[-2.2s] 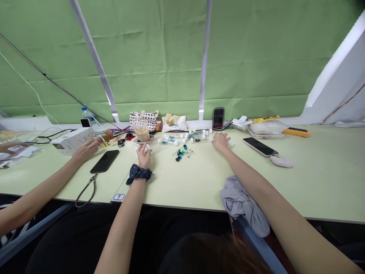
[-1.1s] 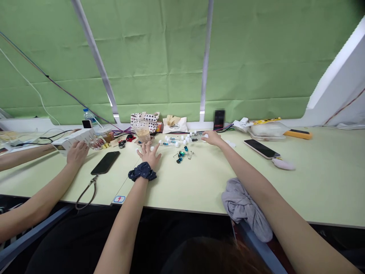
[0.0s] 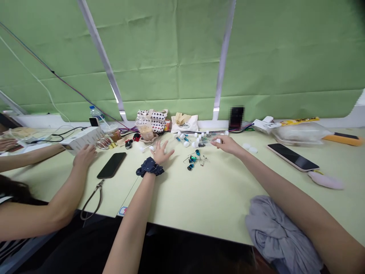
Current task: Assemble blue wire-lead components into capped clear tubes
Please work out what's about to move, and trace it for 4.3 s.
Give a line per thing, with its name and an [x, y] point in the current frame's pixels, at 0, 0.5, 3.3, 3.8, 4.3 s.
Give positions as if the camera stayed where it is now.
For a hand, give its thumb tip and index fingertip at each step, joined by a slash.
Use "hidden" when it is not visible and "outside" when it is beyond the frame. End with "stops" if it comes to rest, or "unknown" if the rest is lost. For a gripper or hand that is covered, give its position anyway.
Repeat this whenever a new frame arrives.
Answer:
clear tube with white caps: [209, 141] [186, 156] [164, 156] [158, 153] hidden
white tube cap: hidden [199, 157] [210, 147] [229, 141] hidden
left hand: [174, 151]/[169, 143] [177, 157]/[177, 152] [160, 151]/[159, 158] [154, 150]/[155, 155] unknown
right hand: [211, 142]/[212, 143] [195, 144]/[196, 153] [205, 150]/[208, 147] [228, 147]/[226, 141] [218, 148]/[215, 142]

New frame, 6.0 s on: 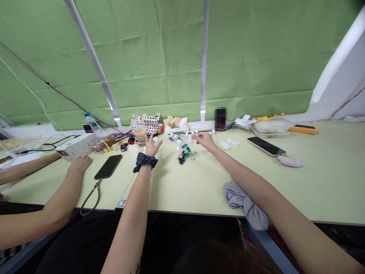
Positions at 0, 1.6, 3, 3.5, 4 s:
clear tube with white caps: [190, 138] [171, 149] [162, 151] [150, 150] [154, 149]
blue wire-lead components: [189, 138] [162, 151] [182, 152] hidden hidden
left hand: [162, 140]/[154, 134] [158, 149]/[159, 156] [159, 147]/[157, 150] [147, 148]/[142, 146] unknown
right hand: [192, 135]/[197, 140] [184, 147]/[182, 143] [193, 148]/[194, 148] [204, 144]/[203, 138] [187, 144]/[185, 142]

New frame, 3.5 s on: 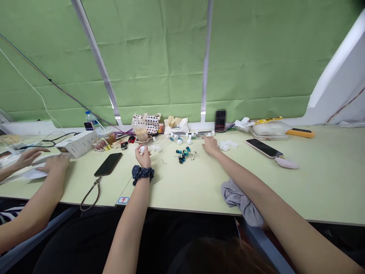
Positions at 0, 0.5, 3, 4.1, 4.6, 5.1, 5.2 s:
clear tube with white caps: [176, 139] [180, 139] [171, 149] [157, 148] [157, 148] [158, 150] hidden
white tube cap: hidden hidden [185, 148] [207, 139] hidden hidden hidden
right hand: [204, 144]/[202, 139] [187, 145]/[185, 142] [183, 152]/[181, 149] [207, 143]/[207, 136] [205, 142]/[202, 135] [201, 138]/[200, 136] [198, 136]/[200, 134]

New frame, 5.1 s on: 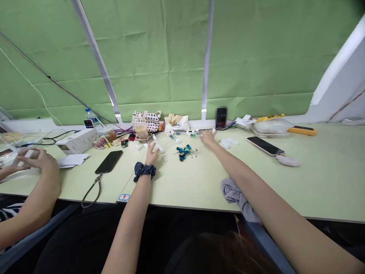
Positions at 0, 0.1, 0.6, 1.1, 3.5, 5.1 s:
clear tube with white caps: [194, 134] [193, 134] [174, 146] [171, 147] [156, 147] hidden
left hand: [159, 148]/[157, 143] [160, 148]/[157, 142] [169, 147]/[168, 144] unknown
right hand: [201, 136]/[201, 134] [199, 133]/[200, 132] [182, 136]/[185, 144] [179, 142]/[181, 146] [199, 137]/[202, 137] [183, 134]/[187, 138]

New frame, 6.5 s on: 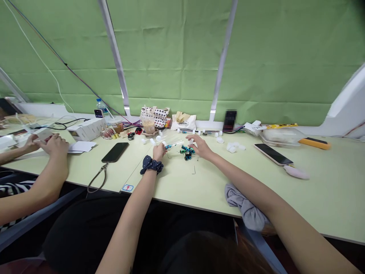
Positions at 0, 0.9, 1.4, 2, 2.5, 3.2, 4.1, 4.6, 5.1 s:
clear tube with white caps: [174, 145] [168, 147] [161, 141] [165, 138] hidden hidden hidden hidden hidden
clear tube with white caps: [187, 131] [187, 131] [187, 131] [186, 130] [190, 130] [187, 139] [178, 143] [175, 144] [169, 141]
blue wire-lead components: [168, 147] [186, 150] [187, 151] hidden hidden hidden hidden hidden hidden
blue wire-lead components: hidden hidden hidden [185, 132] [190, 131] [186, 139] [174, 144] [176, 145] [186, 148]
left hand: [164, 144]/[165, 149] [166, 142]/[166, 148] [159, 139]/[159, 141] [164, 141]/[165, 135] [173, 143]/[170, 138] [176, 146]/[175, 141] unknown
right hand: [190, 145]/[186, 141] [196, 150]/[194, 150] [201, 144]/[203, 141] [194, 134]/[195, 130] [194, 129]/[196, 126] [197, 133]/[200, 139] [189, 144]/[188, 140] [190, 149]/[185, 144] [195, 146]/[193, 144]

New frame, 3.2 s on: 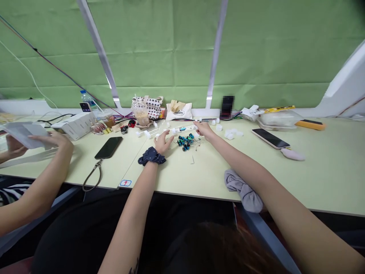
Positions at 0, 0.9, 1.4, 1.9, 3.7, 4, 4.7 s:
clear tube with white caps: [184, 129] [174, 133] [171, 135] [164, 133] [166, 136] [166, 136] hidden
clear tube with white caps: [209, 122] [209, 122] [209, 122] [209, 122] [204, 121] [205, 121] [206, 131]
blue wire-lead components: [182, 129] [170, 135] [172, 136] [183, 139] [184, 140] hidden hidden
right hand: [194, 122]/[197, 128] [185, 135]/[185, 129] [187, 139]/[181, 135] [192, 136]/[190, 134] [212, 125]/[210, 119] [213, 121]/[212, 120] [211, 137]/[214, 132]

